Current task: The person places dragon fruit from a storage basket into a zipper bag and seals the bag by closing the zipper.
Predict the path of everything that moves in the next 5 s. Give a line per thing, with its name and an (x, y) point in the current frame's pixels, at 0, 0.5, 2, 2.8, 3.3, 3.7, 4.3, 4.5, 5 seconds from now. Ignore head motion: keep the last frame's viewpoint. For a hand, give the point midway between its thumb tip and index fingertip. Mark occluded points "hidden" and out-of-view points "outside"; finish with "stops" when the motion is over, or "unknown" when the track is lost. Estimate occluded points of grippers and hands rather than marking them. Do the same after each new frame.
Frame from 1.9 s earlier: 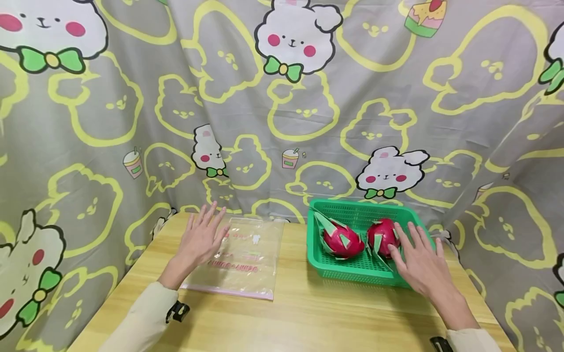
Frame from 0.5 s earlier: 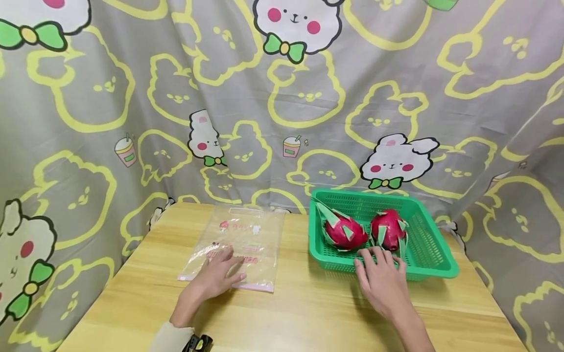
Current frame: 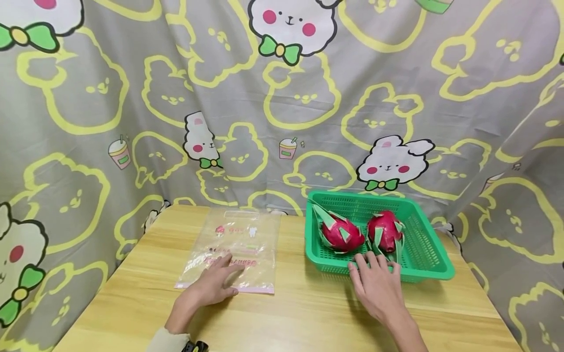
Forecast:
clear plastic zipper bag: (236, 249) (234, 250) (237, 232) (220, 232) (208, 231) (200, 232) (215, 229) (218, 235) (245, 244)
left hand: (239, 282) (226, 285) (217, 231) (189, 223) (178, 216) (175, 230) (195, 233) (201, 236) (225, 239)
right hand: (354, 267) (353, 268) (356, 269) (355, 269) (356, 269) (356, 269) (352, 263) (350, 258) (345, 252)

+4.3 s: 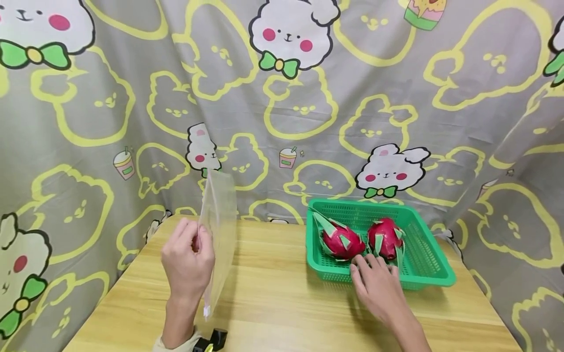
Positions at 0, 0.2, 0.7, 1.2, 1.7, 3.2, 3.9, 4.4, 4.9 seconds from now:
clear plastic zipper bag: (218, 235) (221, 240) (247, 249) (252, 242) (270, 249) (267, 235) (260, 253) (257, 257) (243, 257)
left hand: (198, 238) (204, 241) (227, 244) (237, 246) (255, 249) (223, 254) (228, 251) (223, 244) (225, 239)
right hand: (353, 268) (351, 264) (346, 257) (312, 247) (291, 257) (312, 248) (305, 254) (302, 257) (297, 257)

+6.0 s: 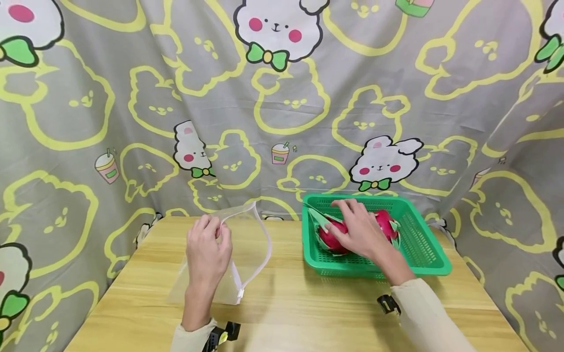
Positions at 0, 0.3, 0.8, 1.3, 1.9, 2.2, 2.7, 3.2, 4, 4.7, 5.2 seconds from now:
dragon fruit with long green leaves: (337, 236) (337, 236) (339, 236) (338, 236) (339, 236) (342, 235) (348, 224) (354, 223) (351, 223) (327, 230) (319, 231)
left hand: (219, 235) (222, 235) (228, 234) (226, 235) (225, 237) (227, 237) (228, 238) (224, 238) (229, 238) stops
right hand: (330, 217) (325, 214) (321, 226) (325, 231) (325, 230) (329, 231) (342, 213) (356, 215) (364, 216) (341, 220) (336, 217)

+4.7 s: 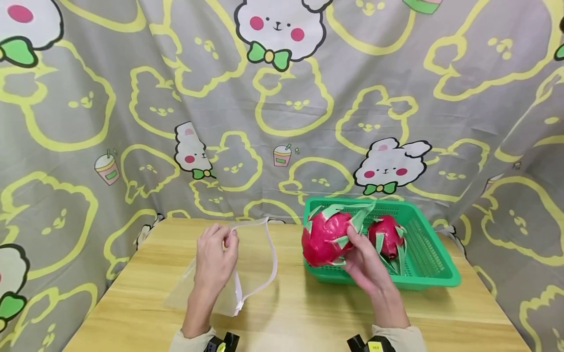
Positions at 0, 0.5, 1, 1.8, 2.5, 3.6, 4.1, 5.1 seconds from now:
clear plastic zipper bag: (239, 268) (240, 269) (240, 269) (232, 276) (233, 278) (232, 277) (234, 276) (254, 273)
dragon fruit with long green leaves: (329, 237) (320, 237) (306, 243) (268, 268) (266, 276) (258, 285) (254, 283) (260, 279)
left hand: (230, 244) (232, 243) (231, 244) (242, 245) (252, 256) (251, 258) (243, 255) (233, 252)
right hand: (343, 226) (338, 223) (326, 232) (283, 250) (280, 258) (273, 264) (277, 274) (283, 271)

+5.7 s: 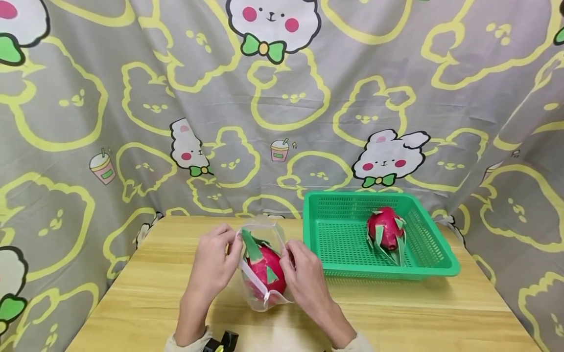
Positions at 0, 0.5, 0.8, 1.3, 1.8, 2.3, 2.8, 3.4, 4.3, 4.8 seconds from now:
clear plastic zipper bag: (263, 266) (263, 265) (268, 264) (270, 264) (271, 251) (260, 240) (264, 241) (267, 246) (255, 258) (256, 256)
dragon fruit with long green leaves: (266, 274) (270, 280) (275, 281) (278, 278) (280, 267) (268, 268) (271, 269) (267, 275) (253, 284) (251, 286)
left hand: (238, 247) (237, 248) (235, 252) (242, 253) (231, 234) (215, 210) (221, 208) (228, 212) (223, 229) (220, 241)
right hand: (284, 257) (290, 249) (293, 243) (283, 237) (293, 219) (294, 203) (299, 204) (296, 215) (299, 215) (295, 205)

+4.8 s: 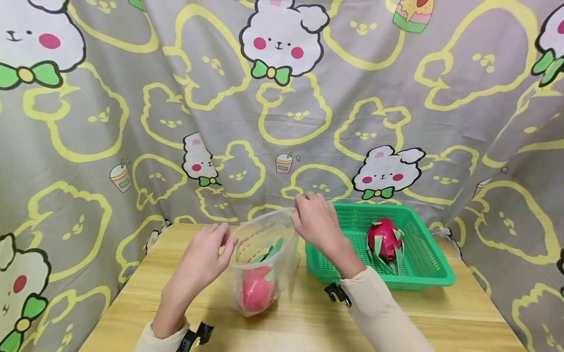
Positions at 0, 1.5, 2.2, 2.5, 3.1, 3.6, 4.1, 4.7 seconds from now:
dragon fruit with long green leaves: (257, 288) (247, 279) stops
dragon fruit with green leaves: (384, 241) (384, 241) (384, 241) (384, 241) (381, 239) (379, 239) (382, 233) (386, 224)
left hand: (230, 245) (217, 244) (221, 244) stops
right hand: (298, 213) (310, 204) (369, 205) (378, 219) (379, 227) (378, 230) unknown

